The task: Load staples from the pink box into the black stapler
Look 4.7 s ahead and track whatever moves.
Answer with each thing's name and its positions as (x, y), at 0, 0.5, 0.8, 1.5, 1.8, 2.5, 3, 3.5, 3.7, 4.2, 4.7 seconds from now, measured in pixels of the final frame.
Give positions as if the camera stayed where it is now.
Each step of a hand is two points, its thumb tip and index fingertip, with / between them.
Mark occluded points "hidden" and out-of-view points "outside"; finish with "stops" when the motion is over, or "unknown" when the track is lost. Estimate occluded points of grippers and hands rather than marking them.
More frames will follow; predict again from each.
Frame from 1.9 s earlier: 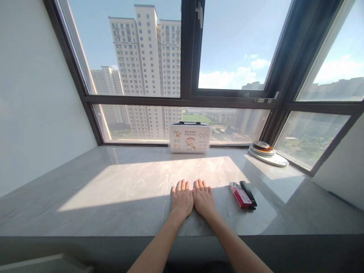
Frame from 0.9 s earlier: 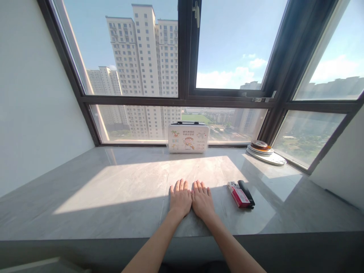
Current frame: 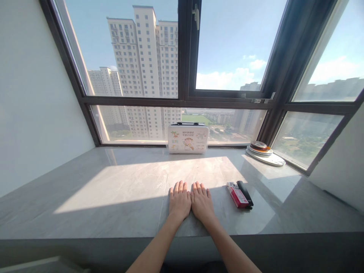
black stapler: (245, 194) (245, 194) (245, 194) (245, 194) (245, 194) (245, 195) (216, 198) (204, 201) (205, 204) (205, 203) (205, 208)
pink staple box: (238, 202) (238, 202) (238, 202) (238, 202) (238, 202) (237, 202) (209, 207) (178, 202) stops
pink staple box: (240, 196) (240, 196) (240, 196) (240, 196) (240, 196) (239, 196) (209, 200) (179, 196) (168, 192) (165, 186) (165, 186)
pink staple box: (239, 199) (239, 199) (239, 199) (239, 199) (239, 199) (238, 199) (209, 204) (179, 200) (168, 196) (152, 201) (153, 196)
small white box: (230, 187) (230, 187) (230, 187) (230, 187) (230, 187) (230, 187) (204, 188) (182, 185) stops
left hand: (189, 193)/(188, 183) (189, 196)/(189, 185) (189, 198)/(189, 187) (190, 203)/(188, 191) (190, 206)/(188, 193) (192, 207)/(188, 194) (190, 202)/(189, 195) (180, 200)/(178, 193) (171, 194)/(169, 189) (156, 200)/(152, 199) (176, 195)/(176, 193)
right hand: (194, 193)/(194, 184) (194, 196)/(193, 186) (194, 199)/(194, 188) (195, 205)/(194, 192) (196, 208)/(195, 194) (238, 183)/(240, 179) (214, 192)/(212, 197) (205, 194)/(203, 199) (207, 197)/(205, 201) (206, 197)/(205, 198) (206, 201)/(207, 200)

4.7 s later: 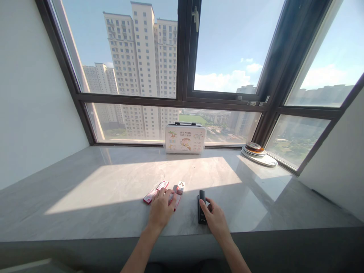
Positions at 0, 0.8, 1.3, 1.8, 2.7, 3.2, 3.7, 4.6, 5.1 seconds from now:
black stapler: (202, 207) (179, 206) (193, 196) (198, 196) (198, 196) (198, 196) (198, 196) (196, 197) (185, 198)
pink staple box: (176, 201) (190, 218) (190, 218) (188, 213) (186, 212) (183, 212) (190, 212) stops
left hand: (173, 195)/(173, 193) (185, 226)/(185, 203) (184, 223)/(184, 206) (184, 223)/(182, 211) (182, 219)/(182, 209) (182, 218)/(183, 208) (178, 211)/(175, 213) (186, 207)/(186, 205) (193, 215)/(189, 211)
right hand: (202, 201)/(203, 200) (179, 195)/(179, 192) (213, 198)/(212, 206) (194, 209)/(197, 213) (191, 200)/(189, 200) (182, 200)/(181, 200) (199, 205)/(202, 213) (202, 192)/(202, 191) (185, 200)/(188, 196)

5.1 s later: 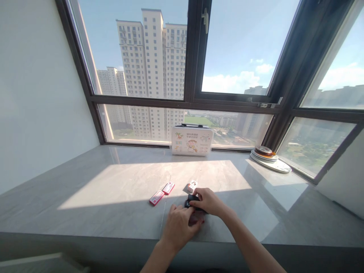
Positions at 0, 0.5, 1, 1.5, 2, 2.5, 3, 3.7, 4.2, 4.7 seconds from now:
black stapler: (194, 203) (202, 204) (202, 203) (208, 210) (208, 203) (172, 201) (161, 197) stops
pink staple box: (196, 218) (168, 205) (164, 199) hidden hidden hidden hidden hidden hidden (153, 204)
small white box: (192, 187) (192, 187) (192, 187) (192, 187) (194, 185) (167, 191) (157, 188) stops
left hand: (200, 220)/(197, 216) (172, 205)/(169, 205) (168, 200)/(168, 187) (181, 197)/(181, 182) (195, 194)/(198, 185) (166, 201)/(170, 190) (155, 197)/(159, 187) (154, 196)/(158, 187) (152, 197)/(158, 187) (179, 209)/(184, 196)
right hand: (192, 203)/(195, 200) (198, 201)/(202, 199) (197, 201)/(202, 198) (201, 201)/(205, 202) (208, 194)/(206, 199) (174, 194)/(172, 194) (163, 194)/(161, 198) (164, 192)/(161, 198) (174, 192)/(168, 194) (200, 197)/(198, 191)

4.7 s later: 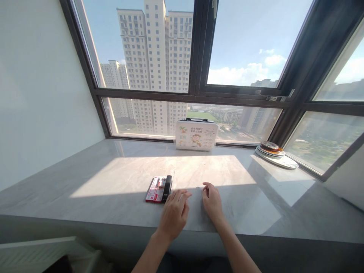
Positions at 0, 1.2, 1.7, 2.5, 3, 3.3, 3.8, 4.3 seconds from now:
left hand: (185, 201)/(190, 189) (201, 196)/(201, 186) (201, 196)/(201, 186) (201, 196)/(201, 186) (202, 197)/(201, 186) (202, 197)/(200, 186) (203, 198)/(202, 192) (220, 225)/(226, 238)
right hand: (205, 190)/(203, 185) (206, 197)/(205, 186) stops

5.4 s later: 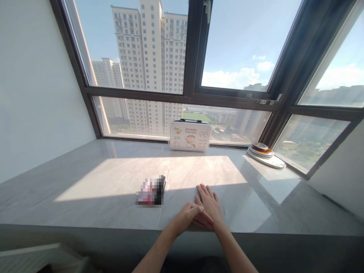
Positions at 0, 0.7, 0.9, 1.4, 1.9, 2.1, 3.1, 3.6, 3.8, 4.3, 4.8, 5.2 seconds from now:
black stapler: (159, 190) (159, 190) (164, 191) (181, 191) (196, 188) stops
pink staple box: (151, 197) (151, 197) (151, 197) (151, 197) (151, 197) (151, 197) (192, 204) (188, 203) (186, 203) (189, 204) (194, 205) (195, 206)
left hand: (205, 210)/(214, 226) (190, 225)/(197, 211) (179, 220)/(184, 225) (184, 208)/(185, 195) (184, 206)/(184, 192) (174, 203)/(173, 189) (185, 209)/(186, 199) (185, 208)/(185, 194) (184, 209)/(185, 194) (184, 209)/(185, 193) (184, 200)/(184, 198) (181, 193)/(178, 185)
right hand: (199, 197)/(198, 186) (161, 185)/(170, 175) (161, 185)/(164, 178) (179, 190)/(179, 185) (214, 178)/(209, 177) (221, 187)/(217, 187) (199, 198)/(202, 205) (194, 201)/(191, 201) (193, 202)/(189, 202) (192, 199)/(191, 200) (201, 209)/(200, 201) (196, 204)/(196, 201)

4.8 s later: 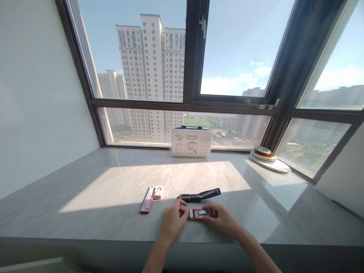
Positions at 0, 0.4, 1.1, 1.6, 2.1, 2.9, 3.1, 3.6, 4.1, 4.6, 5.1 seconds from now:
black stapler: (199, 196) (198, 197) (201, 200) (201, 200) (199, 202) (212, 201) (219, 203) (199, 207) stops
pink staple box: (197, 215) (199, 215) (199, 216) (199, 216) (199, 216) (206, 216) (196, 216) (192, 214) (191, 215) (191, 215) hidden
pink staple box: (146, 206) (146, 206) (146, 206) (146, 206) (146, 206) (146, 206) (146, 206) (146, 206) (146, 206) (165, 218) (191, 212)
left hand: (187, 210)/(188, 207) (184, 202)/(181, 194) (189, 209)/(187, 203) (190, 210)/(187, 203) (190, 210)/(188, 204) (197, 225)/(213, 212) (199, 223)/(207, 208) (190, 226)/(192, 200) (169, 207)/(174, 196) (164, 226)/(164, 216) (195, 226)/(194, 201)
right hand: (205, 219)/(204, 211) (200, 214)/(199, 211) (189, 203)/(187, 203) (201, 205)/(200, 208) (203, 193)/(204, 193) (208, 196)/(212, 197) (215, 197)/(216, 202) (200, 202)/(196, 208) unknown

